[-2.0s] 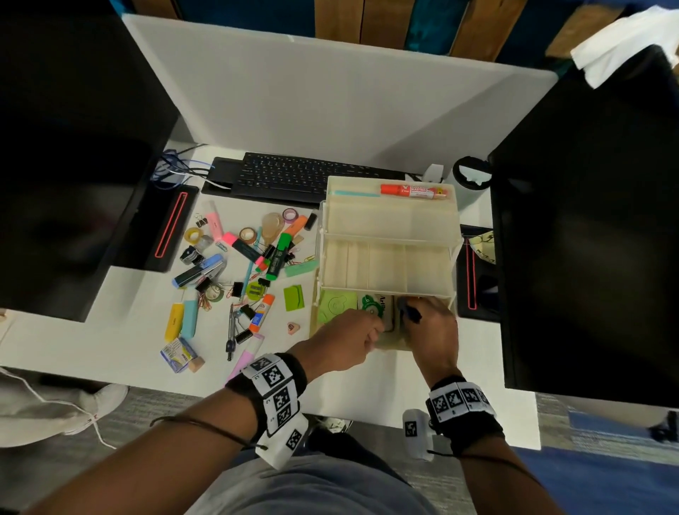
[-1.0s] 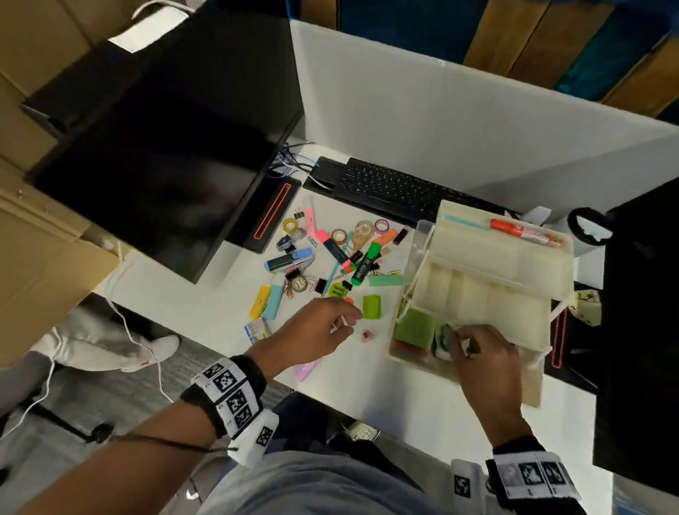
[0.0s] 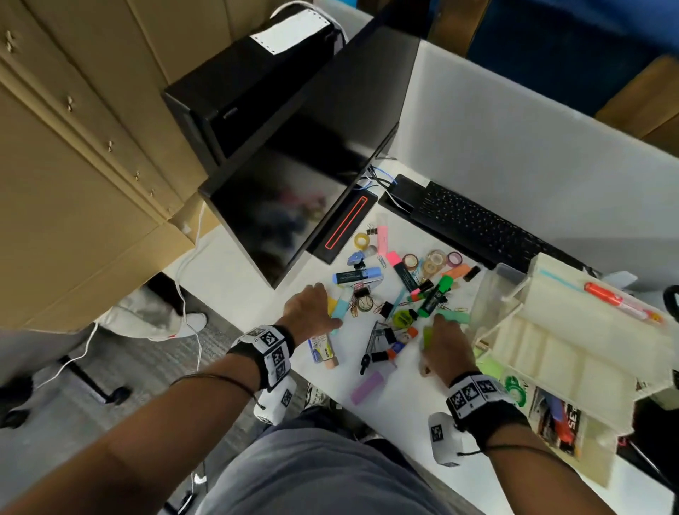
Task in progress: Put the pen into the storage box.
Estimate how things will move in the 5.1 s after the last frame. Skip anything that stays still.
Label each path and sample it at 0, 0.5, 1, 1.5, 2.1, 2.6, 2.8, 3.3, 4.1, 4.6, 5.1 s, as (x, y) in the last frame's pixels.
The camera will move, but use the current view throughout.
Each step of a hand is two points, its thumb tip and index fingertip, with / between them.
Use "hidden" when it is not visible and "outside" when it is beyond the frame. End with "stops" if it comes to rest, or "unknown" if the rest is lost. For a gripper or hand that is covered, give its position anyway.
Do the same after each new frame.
small green sticky note pad: (428, 337) (433, 331) (454, 349) (475, 374) stops
pastel green highlighter: (455, 315) (455, 315) (455, 315) (455, 315) (455, 315) (444, 320) (439, 322) (427, 327) (517, 328) (633, 334) (616, 324)
black highlighter with blue cap: (358, 276) (358, 276) (358, 276) (358, 276) (358, 276) (358, 276) (358, 276) (364, 274) (402, 275) (511, 309) (564, 362)
left hand: (343, 323)/(321, 299) (339, 329)/(325, 302) (392, 328)/(384, 311) (460, 382)/(460, 370) (360, 317)/(359, 311) (357, 304)/(357, 298) (353, 298)/(352, 292) (344, 281)/(349, 272) (392, 286)/(382, 283) (500, 320)/(494, 313) (555, 374)/(548, 365)
right hand: (432, 343)/(440, 324) (441, 335)/(438, 335) (468, 355)/(467, 348) (494, 388)/(494, 380) (492, 385)/(493, 394) (444, 333)/(444, 312) (444, 315)/(443, 315) (411, 329)/(434, 332) (529, 328)/(512, 343) (635, 343)/(635, 328) (629, 344)/(636, 336)

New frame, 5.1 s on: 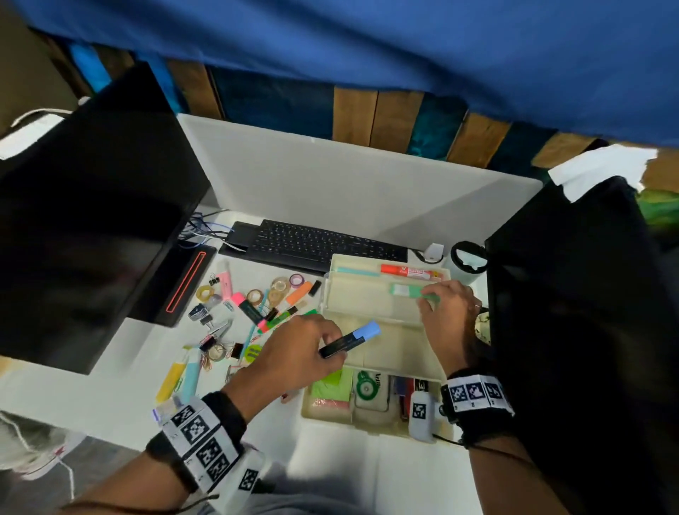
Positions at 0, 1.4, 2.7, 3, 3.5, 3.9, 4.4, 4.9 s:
black highlighter with blue cap: (349, 341) (425, 351) (406, 348) stops
pastel pink highlighter: (225, 281) (225, 281) (225, 281) (225, 281) (225, 281) (223, 281) (224, 283) (246, 291)
left hand: (341, 355)/(337, 349) (399, 294)/(398, 280) (223, 324)/(229, 323) (185, 337)/(186, 321) (202, 313)/(200, 298) (194, 320)/(194, 312) (185, 330)/(179, 318) (225, 328)/(220, 322)
right hand: (422, 304)/(423, 295) (426, 346)/(426, 350) (304, 329)/(307, 328) (248, 336)/(252, 332) (233, 327)/(234, 328) (215, 296)/(217, 288) (215, 295)/(224, 289) (251, 303)/(247, 302)

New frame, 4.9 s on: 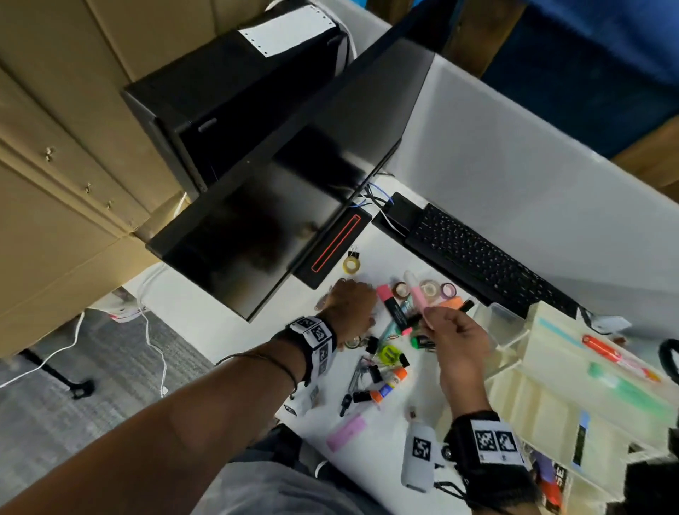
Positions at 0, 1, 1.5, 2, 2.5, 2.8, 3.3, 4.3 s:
pastel pink highlighter: (417, 294) (460, 340) (536, 384) (632, 409) (617, 395) (622, 398) (607, 390) (630, 406)
light blue pencil: hidden (410, 299) (398, 317) (560, 304) (585, 347) (609, 363) (572, 342) (581, 346)
left hand: (370, 316)/(364, 306) (389, 328)/(383, 319) (396, 332)/(377, 322) (537, 314)/(529, 314) (569, 323)/(571, 331) (593, 340)/(593, 347) (569, 339)/(556, 330) (615, 402)/(601, 394)
right hand: (429, 316)/(428, 315) (476, 366)/(479, 362) (555, 417)/(568, 411) (658, 437)/(658, 425) (639, 429)/(640, 421) (642, 432)/(649, 419) (631, 387)/(624, 356) (622, 415)/(629, 406)

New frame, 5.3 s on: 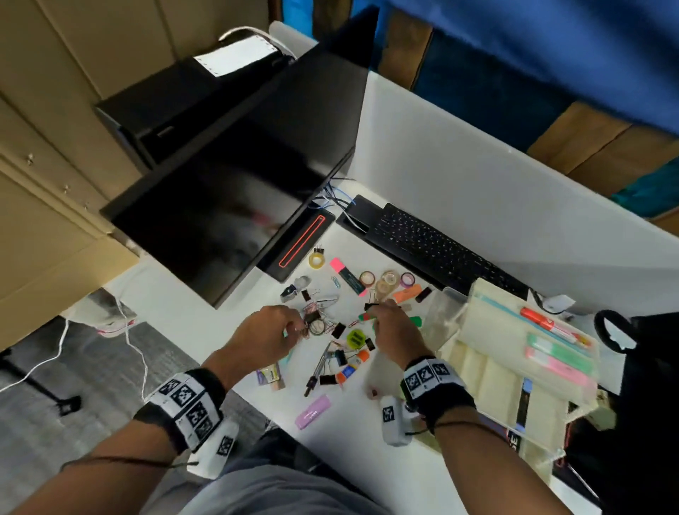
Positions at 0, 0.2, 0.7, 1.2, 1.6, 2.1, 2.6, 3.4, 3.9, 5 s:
green and orange pen: (366, 316) (369, 314) (376, 307) (385, 299) (433, 326) (576, 342) (621, 355) (549, 329) hidden (550, 330)
black drawing compass: (316, 374) (316, 374) (316, 374) (318, 367) (326, 354) (371, 310) (502, 292) (502, 302) (497, 299) (497, 299)
left hand: (294, 331)/(300, 334) (288, 337)/(296, 336) (275, 337)/(285, 339) (317, 390)/(302, 370) (305, 372)/(305, 362) (358, 302)/(351, 305) (502, 286)/(502, 283) (487, 291)/(492, 298) (357, 285)/(369, 287) (322, 297)/(331, 292)
right hand: (385, 327)/(369, 315) (373, 328)/(363, 316) (362, 325)/(358, 325) (389, 300)/(389, 292) (439, 333)/(442, 324) (582, 355)/(593, 346) (640, 371)/(648, 362) (587, 344)/(582, 337) (543, 326)/(539, 321) (383, 337)/(374, 317)

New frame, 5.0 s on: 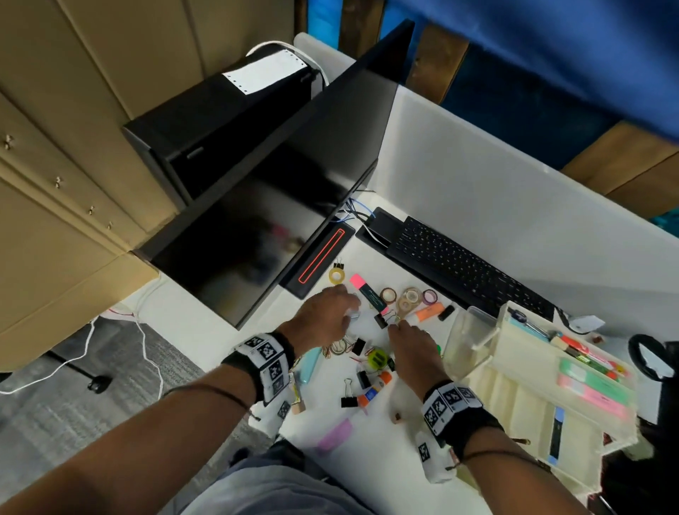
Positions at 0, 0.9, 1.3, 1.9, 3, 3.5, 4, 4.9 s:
black highlighter with green cap: hidden (496, 377) (585, 458) (576, 440) (568, 441) stops
black highlighter with pink cap: (370, 294) (373, 293) (408, 336) (511, 398) (615, 481) (585, 447) stops
pastel orange highlighter: (428, 312) (428, 312) (428, 312) (428, 312) (428, 312) (428, 312) (428, 312) (411, 328)
left hand: (345, 317)/(354, 312) (342, 294)/(351, 296) (390, 318)/(388, 331) (506, 396)/(501, 402) (603, 451)/(571, 432) (523, 421)/(519, 413) (448, 365)/(458, 367) (294, 348)/(302, 342)
right hand: (406, 358)/(396, 337) (528, 410)/(528, 398) (620, 495)/(625, 492) (594, 465)/(596, 459) outside/(633, 514) (582, 471)/(580, 470) (550, 439)/(550, 429) (420, 336)/(416, 333)

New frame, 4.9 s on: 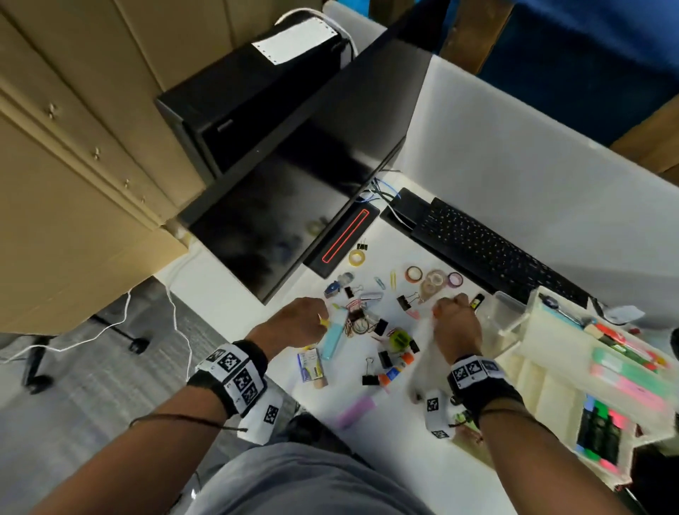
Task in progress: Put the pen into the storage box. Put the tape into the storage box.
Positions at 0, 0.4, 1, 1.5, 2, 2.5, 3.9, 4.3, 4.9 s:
pastel orange highlighter: (434, 311) (427, 310) (462, 326) (577, 361) (653, 403) (642, 407) (625, 401) stops
pastel yellow highlighter: (323, 321) (321, 320) (402, 313) (500, 305) (595, 346) (590, 349) (560, 332) stops
left hand: (318, 326)/(325, 320) (327, 324)/(314, 308) (331, 314)/(325, 320) (501, 304)/(507, 300) (569, 344)/(578, 344) (579, 345)/(578, 345) (349, 326)/(357, 320) (349, 315)/(358, 303) (353, 284)/(363, 268)
right hand: (443, 319)/(440, 316) (438, 330)/(437, 316) (464, 332)/(460, 324) (589, 379)/(576, 362) (665, 419)/(659, 403) (642, 418)/(639, 403) (428, 317)/(434, 297) (428, 293)/(438, 278) (427, 332)/(427, 318)

